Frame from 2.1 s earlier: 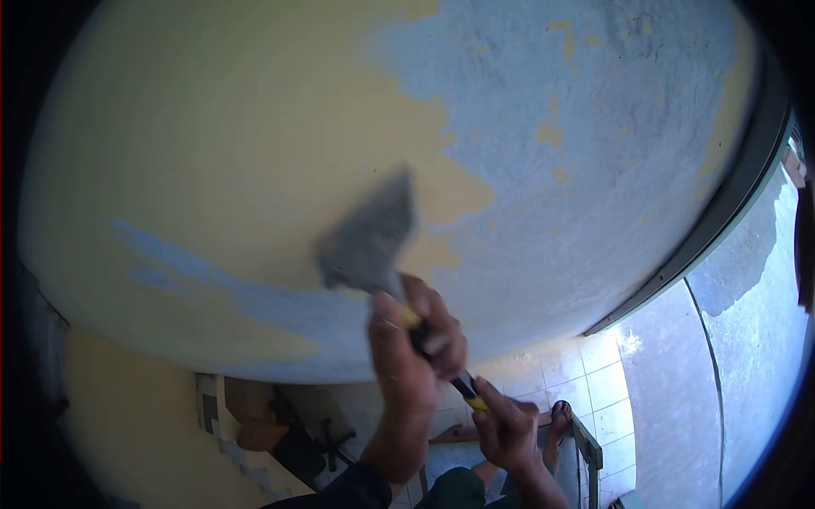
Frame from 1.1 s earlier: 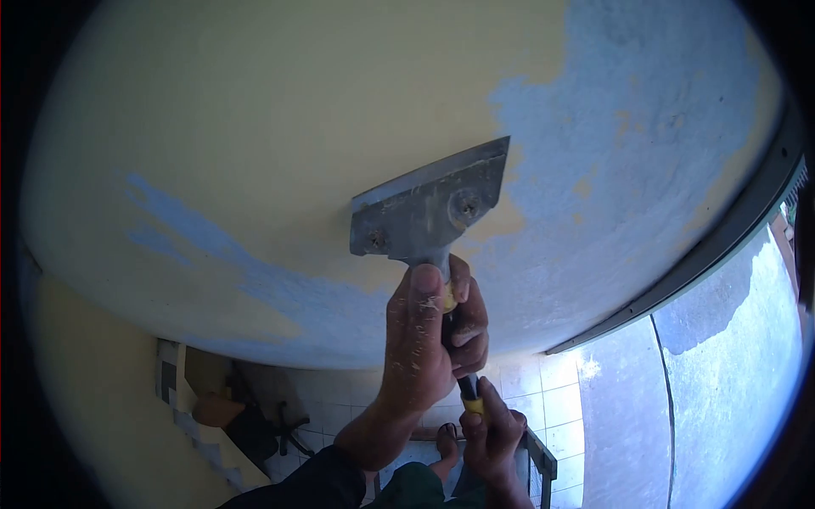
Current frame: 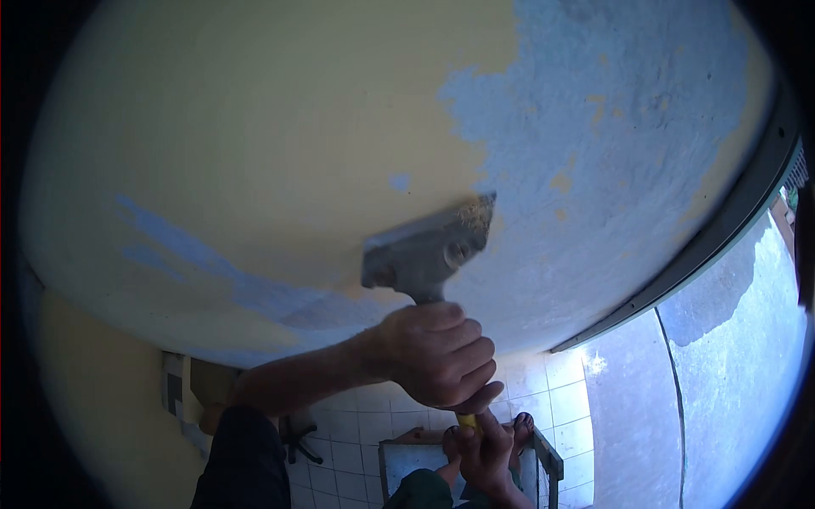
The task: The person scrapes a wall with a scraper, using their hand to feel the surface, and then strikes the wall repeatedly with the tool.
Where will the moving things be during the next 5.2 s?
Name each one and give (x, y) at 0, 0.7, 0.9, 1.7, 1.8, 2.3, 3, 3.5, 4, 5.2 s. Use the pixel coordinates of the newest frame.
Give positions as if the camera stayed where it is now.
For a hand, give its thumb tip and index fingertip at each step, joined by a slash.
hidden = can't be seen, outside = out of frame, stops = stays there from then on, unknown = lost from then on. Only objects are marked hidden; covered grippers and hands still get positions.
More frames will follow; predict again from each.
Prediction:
metal scraper with yellow and black handle: (430, 299) (443, 312) (442, 317) (416, 327) (428, 335) (411, 326) (390, 327) (341, 261) (400, 307) (380, 291)
left hand: (494, 377)/(451, 366) (496, 379)/(467, 374) (495, 378)/(465, 373) (480, 411)/(438, 396) (481, 412)/(441, 396) (457, 398)/(424, 382) (455, 409)/(418, 395) (426, 384)/(376, 363) (458, 430)/(419, 409) (455, 429)/(413, 415)
right hand: (465, 426)/(463, 400) (473, 425)/(471, 409) (470, 425)/(466, 413) (445, 447)/(445, 424) (450, 444)/(448, 425) (432, 430)/(435, 408) (432, 441)/(439, 414) (407, 425)/(421, 382) (433, 464)/(445, 424) (439, 467)/(451, 425)

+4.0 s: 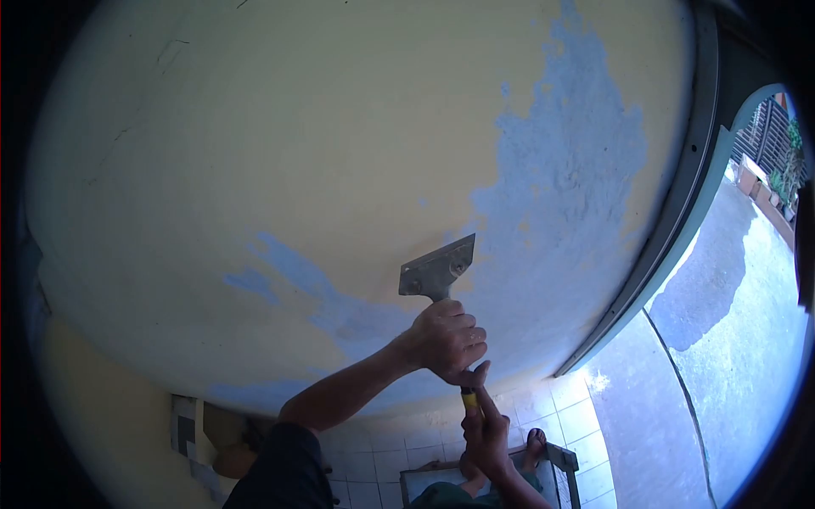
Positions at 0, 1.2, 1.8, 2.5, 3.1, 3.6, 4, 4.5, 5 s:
metal scraper with yellow and black handle: (442, 299) (435, 285) (374, 142) (414, 234) (444, 307) (437, 304) (407, 249) (439, 297) (448, 302)
left hand: (484, 360)/(460, 351) (483, 351)/(460, 345) (457, 244)/(423, 234) (466, 308)/(443, 299) (486, 368)/(466, 362) (483, 359)/(464, 355) (472, 319)/(449, 310) (482, 355)/(466, 349) (495, 356)/(474, 350)
right hand: (470, 408)/(473, 380) (475, 404)/(478, 374) (451, 334)/(458, 285) (457, 370)/(463, 331) (483, 411)/(468, 401) (478, 401)/(473, 383) (467, 369)/(463, 345) (477, 396)/(473, 379) (487, 399)/(484, 380)

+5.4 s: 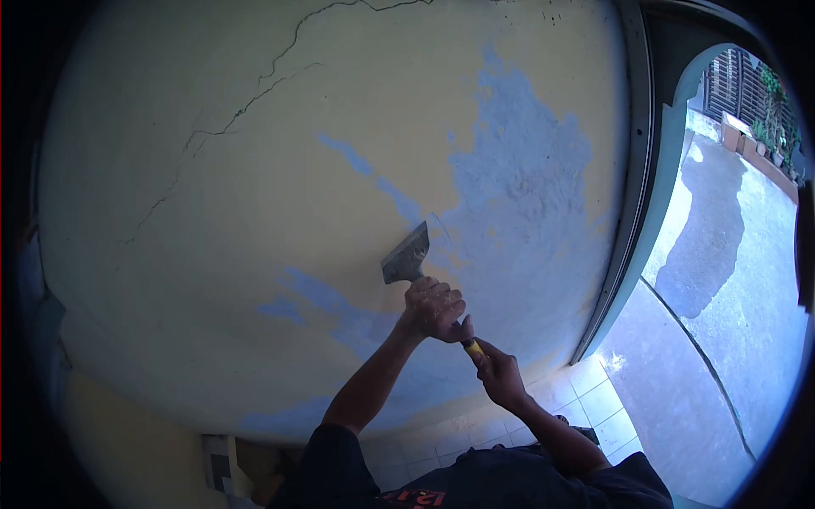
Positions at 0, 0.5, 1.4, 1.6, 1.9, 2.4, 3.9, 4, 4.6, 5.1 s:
metal scraper with yellow and black handle: (418, 279) (419, 281) (422, 284) (418, 280) (405, 272) (450, 309) (434, 302) (431, 301) (425, 296) (434, 304)
left hand: (469, 312)/(453, 313) (468, 316)/(451, 316) (469, 320)/(453, 318) (468, 318)/(452, 317) (462, 312)/(443, 312) (488, 336)/(474, 338) (474, 332)/(461, 333) stops
right hand: (476, 354)/(474, 341) (475, 358)/(473, 345) (476, 361)/(473, 348) (475, 361)/(472, 348) (468, 355)/(469, 340) (488, 375)/(486, 366) (475, 372)/(470, 362) stops

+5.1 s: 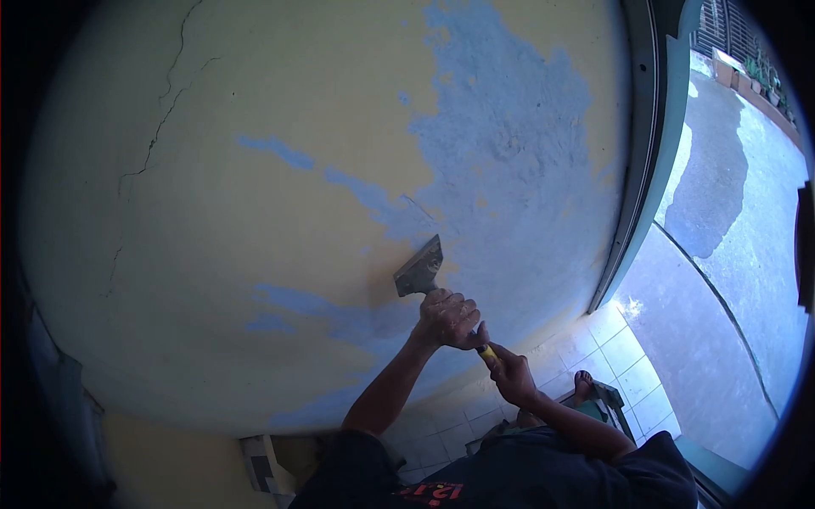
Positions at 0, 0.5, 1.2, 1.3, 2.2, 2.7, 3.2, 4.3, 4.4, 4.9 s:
metal scraper with yellow and black handle: (430, 290) (431, 293) (424, 289) (407, 285) (414, 268) (336, 207) (400, 273) (457, 221) (455, 217) (345, 125)
left hand: (479, 318)/(463, 321) (481, 323)/(467, 326) (475, 320)/(459, 322) (464, 315)/(448, 318) (472, 317)/(452, 314) (413, 263)/(388, 262) (456, 324)/(434, 322) (511, 278)/(490, 274) (510, 276)/(488, 271) (463, 192)/(423, 195)
right hand: (487, 357)/(484, 342) (489, 363)/(487, 348) (482, 360)/(481, 344) (475, 356)/(473, 339) (492, 367)/(475, 346) (443, 324)/(428, 301) (469, 370)/(458, 376) (518, 328)/(509, 351) (515, 325)/(507, 349) (487, 275)/(486, 305)

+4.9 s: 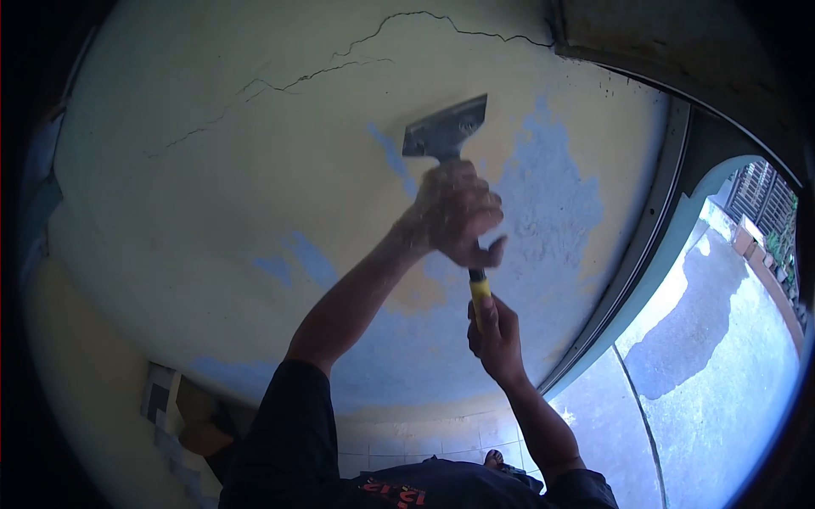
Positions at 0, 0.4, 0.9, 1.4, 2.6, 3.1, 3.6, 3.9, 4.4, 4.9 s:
metal scraper with yellow and black handle: (450, 160) (464, 268) (463, 182) (464, 260) (452, 241) (439, 88) (464, 225) (455, 113) (465, 234) (451, 105)
left hand: (499, 237)/(476, 228) (490, 325)/(475, 316) (496, 255)/(474, 239) (490, 320)/(472, 309) (479, 305)/(459, 294) (488, 175)/(468, 160) (489, 288)/(471, 276) (495, 193)/(474, 183) (492, 295)/(471, 283) (500, 200)/(473, 190)
right hand: (489, 296)/(474, 321) (479, 364)/(466, 383) (480, 302)/(466, 325) (481, 361)/(463, 379) (465, 347)/(454, 368) (480, 245)/(461, 280) (475, 330)/(464, 353) (485, 251)/(468, 278) (478, 333)/(469, 357) (494, 264)/(476, 292)

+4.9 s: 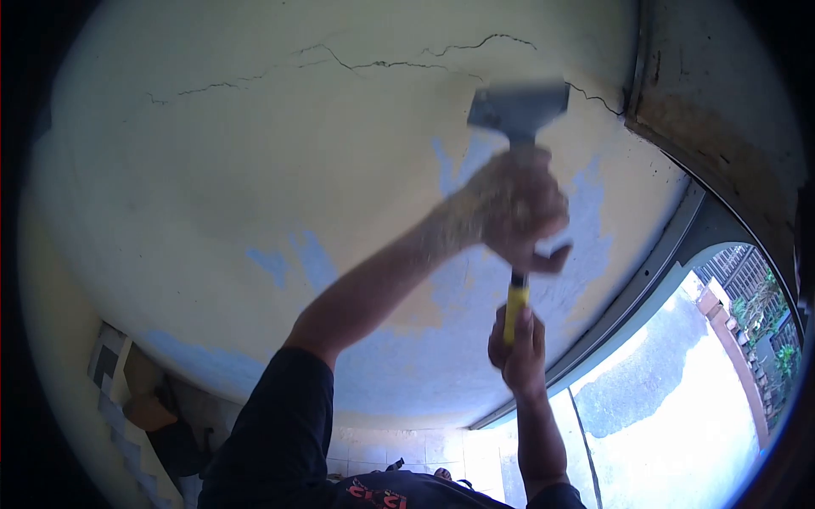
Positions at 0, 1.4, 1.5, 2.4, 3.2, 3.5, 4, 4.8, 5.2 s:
metal scraper with yellow and black handle: (522, 145) (504, 198) (512, 156) (427, 228) (424, 244) (489, 309) (530, 219) (505, 271) (558, 151)
left hand: (548, 253)/(526, 238) (521, 279)/(504, 263) (532, 250)/(514, 234) (463, 305)/(445, 296) (465, 321)/(446, 316) (504, 364)/(487, 355) (546, 290)/(531, 279) (521, 330)/(508, 320) (577, 250)/(560, 237)
right hand: (528, 312)/(498, 333) (496, 330)/(475, 353) (509, 307)/(483, 332) (451, 364)/(441, 386) (449, 373)/(433, 392) (480, 401)/(458, 414) (524, 335)/(501, 354) (503, 369)/(486, 385) (556, 306)/(525, 328)

